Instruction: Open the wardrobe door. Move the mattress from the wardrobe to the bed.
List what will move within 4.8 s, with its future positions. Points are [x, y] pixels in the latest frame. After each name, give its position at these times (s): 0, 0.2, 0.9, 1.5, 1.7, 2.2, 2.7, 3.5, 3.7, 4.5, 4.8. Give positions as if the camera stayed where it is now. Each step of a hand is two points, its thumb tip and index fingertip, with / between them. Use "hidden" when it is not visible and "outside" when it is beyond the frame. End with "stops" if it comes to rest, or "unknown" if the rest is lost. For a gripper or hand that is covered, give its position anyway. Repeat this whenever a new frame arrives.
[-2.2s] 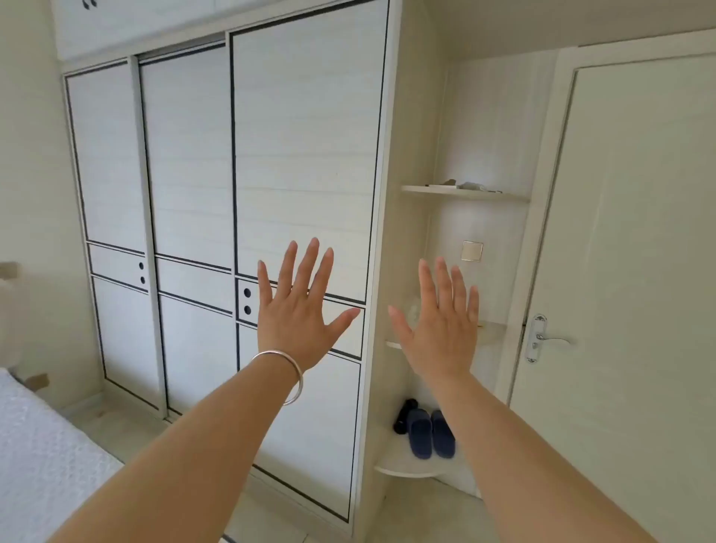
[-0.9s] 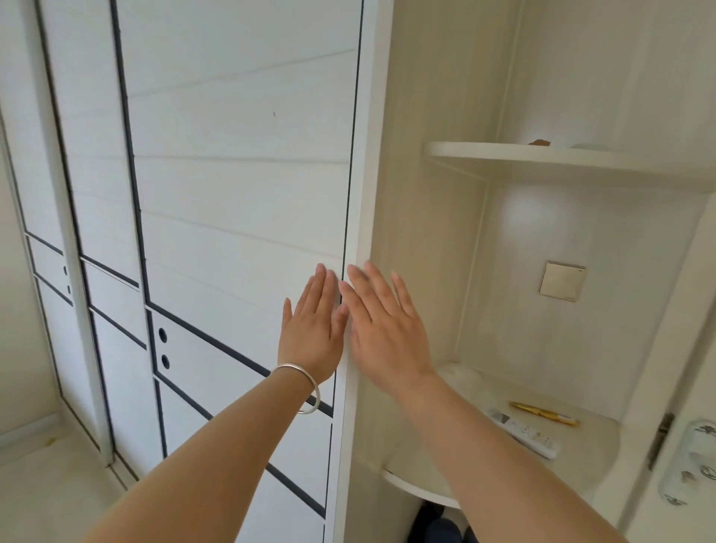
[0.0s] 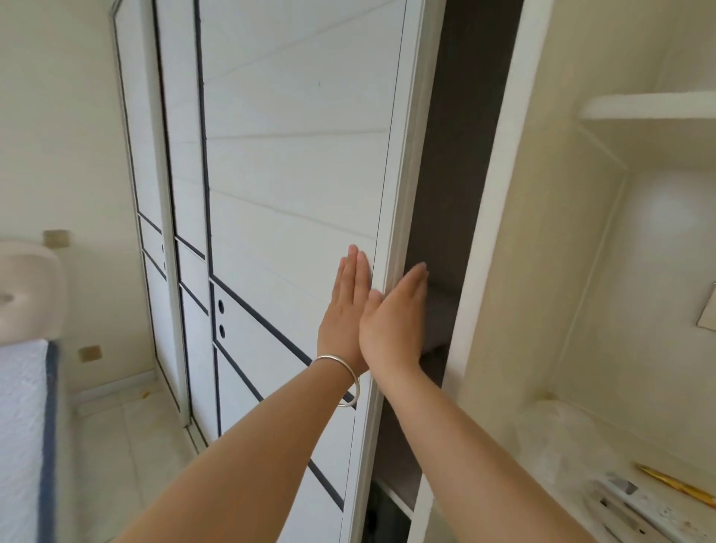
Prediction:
white sliding wardrobe door with black trim: [296, 241] [281, 234] [229, 211] [204, 209] [201, 209] [196, 212] [210, 225] stops
pink foam mattress pad with gray quilted patch: [439, 319] [439, 319] [439, 319] [439, 319] [439, 319] [439, 319] [439, 319] [361, 288] [361, 287] [359, 243] [369, 229]
left hand: [377, 297]/[362, 249] [346, 280]/[328, 236] [269, 247]/[246, 214] [232, 235]/[223, 208] [229, 235]/[218, 209] [227, 235]/[214, 207] [261, 245]/[261, 221] [302, 292]/[301, 283] [306, 288]/[309, 292] [336, 248]/[341, 259] [330, 231]/[329, 238]
right hand: [376, 281]/[416, 256] [341, 265]/[364, 262] [254, 226]/[272, 241] [226, 217]/[247, 227] [220, 217]/[241, 223] [217, 215]/[241, 218] [260, 241]/[266, 245] [325, 292]/[330, 288] [328, 302]/[328, 293] [383, 205]/[390, 212] [409, 188]/[407, 199]

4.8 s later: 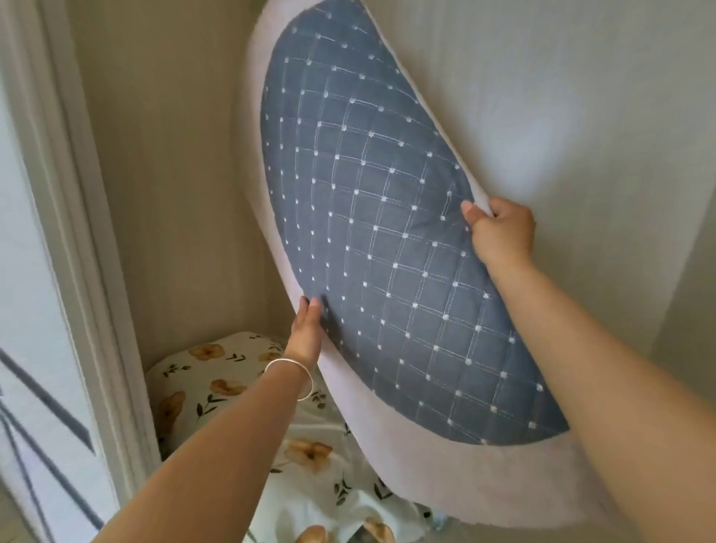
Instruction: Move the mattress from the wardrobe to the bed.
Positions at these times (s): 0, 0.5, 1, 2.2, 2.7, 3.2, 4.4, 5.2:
pink foam mattress pad with gray quilted patch: [392, 280] [384, 276] [344, 279] hidden hidden outside outside hidden
left hand: [316, 290]/[306, 294] [257, 260]/[267, 282] [167, 239]/[212, 260] unknown
right hand: [465, 202]/[469, 224] [492, 231]/[491, 238] [481, 279]/[475, 277] [126, 528]/[126, 500] outside outside outside outside

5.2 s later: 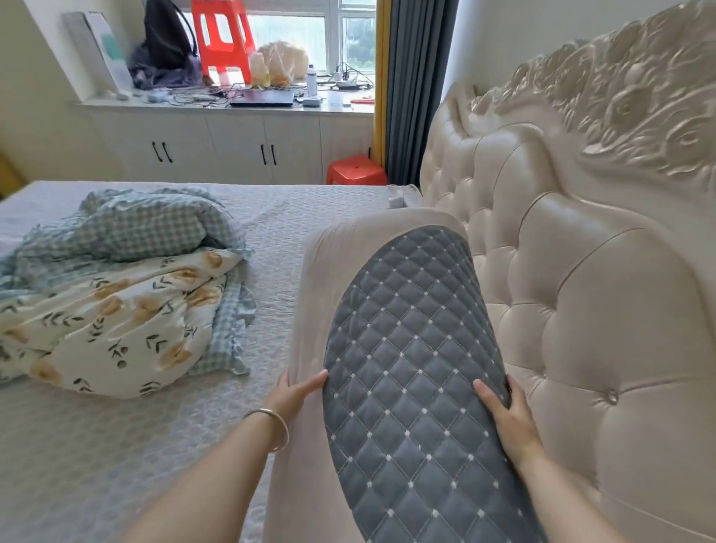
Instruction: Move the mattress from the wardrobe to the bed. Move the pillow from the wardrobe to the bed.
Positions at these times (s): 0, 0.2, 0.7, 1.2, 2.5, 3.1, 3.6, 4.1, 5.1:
pink foam mattress pad with gray quilted patch: [397, 392] [405, 392] [417, 413] [419, 426] [378, 480] stops
left hand: [332, 372]/[301, 365] [353, 377]/[317, 375] [378, 399]/[356, 395] [389, 405]/[353, 399] [382, 491]/[383, 471] unknown
right hand: [469, 385]/[489, 371] [466, 391]/[485, 377] [472, 396]/[491, 390] [447, 412]/[475, 406] outside/[446, 533] unknown

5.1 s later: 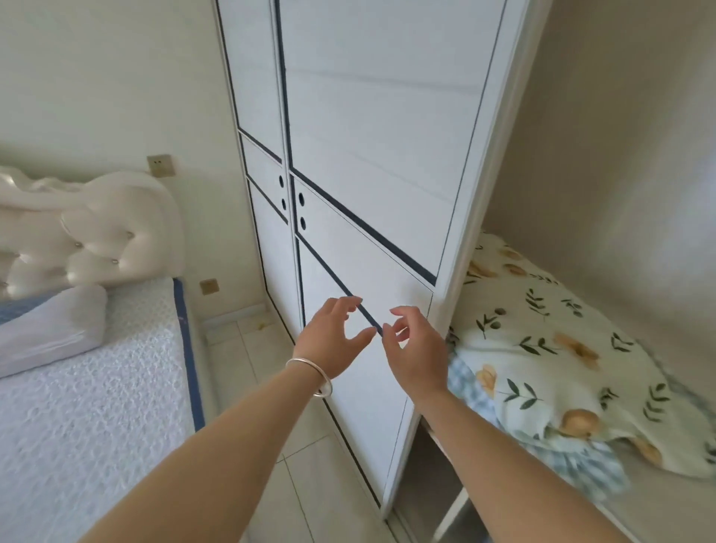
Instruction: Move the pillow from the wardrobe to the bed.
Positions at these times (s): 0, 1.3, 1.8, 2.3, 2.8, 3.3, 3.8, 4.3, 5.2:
floral pillow with checkered ruffle: [559, 358] [599, 368] [585, 401] [584, 399] [612, 386] outside outside [375, 246] [72, 231]
left hand: [374, 324]/[361, 295] [503, 322]/[467, 311] [514, 332]/[477, 327] [525, 332]/[479, 334] [545, 315]/[516, 316] [660, 222]/[615, 208] [547, 64]/[495, 65] [83, 218]/[148, 188] outside
right hand: [386, 324]/[390, 311] [539, 360]/[555, 365] [556, 391]/[561, 412] [606, 354]/[635, 374] [661, 367]/[657, 370] outside outside [517, 173]/[476, 162] [132, 183]/[153, 185]

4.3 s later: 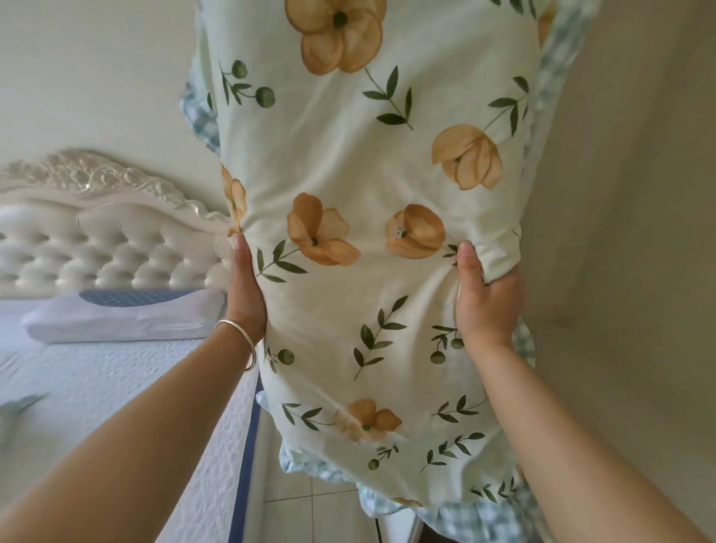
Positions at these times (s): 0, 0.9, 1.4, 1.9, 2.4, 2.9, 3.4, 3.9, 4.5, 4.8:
floral pillow with checkered ruffle: [375, 269] [226, 246] [235, 224] [205, 230] [176, 248] [155, 274] [156, 288] [151, 289] [160, 283] [158, 288]
left hand: [243, 230]/[274, 222] [155, 225]/[158, 228] [186, 209]/[178, 221] [161, 218]/[156, 233] [135, 245]/[133, 257] [131, 263]/[115, 279] [153, 280]/[130, 304] [150, 282]/[124, 295] [170, 287]/[158, 300] [169, 271]/[162, 280]
right hand: [469, 242]/[467, 235] [265, 221]/[277, 224] [257, 201]/[261, 204] [221, 205]/[224, 209] [181, 222]/[180, 226] [152, 249]/[148, 251] [167, 273]/[167, 268] [161, 276]/[157, 271] [189, 275]/[184, 274] [187, 268]/[186, 272]

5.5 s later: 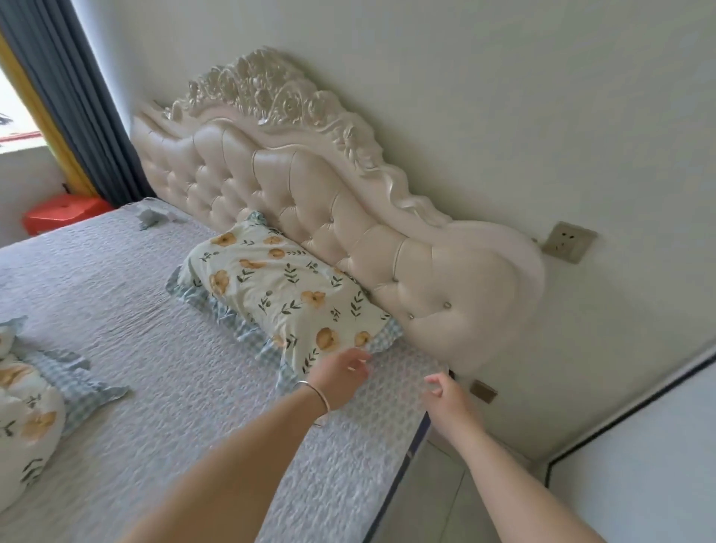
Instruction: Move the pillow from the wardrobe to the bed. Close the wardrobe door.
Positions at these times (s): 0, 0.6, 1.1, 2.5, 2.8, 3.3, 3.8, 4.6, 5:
left hand: [365, 365]/[369, 354] outside unknown
right hand: [424, 388]/[423, 378] outside unknown

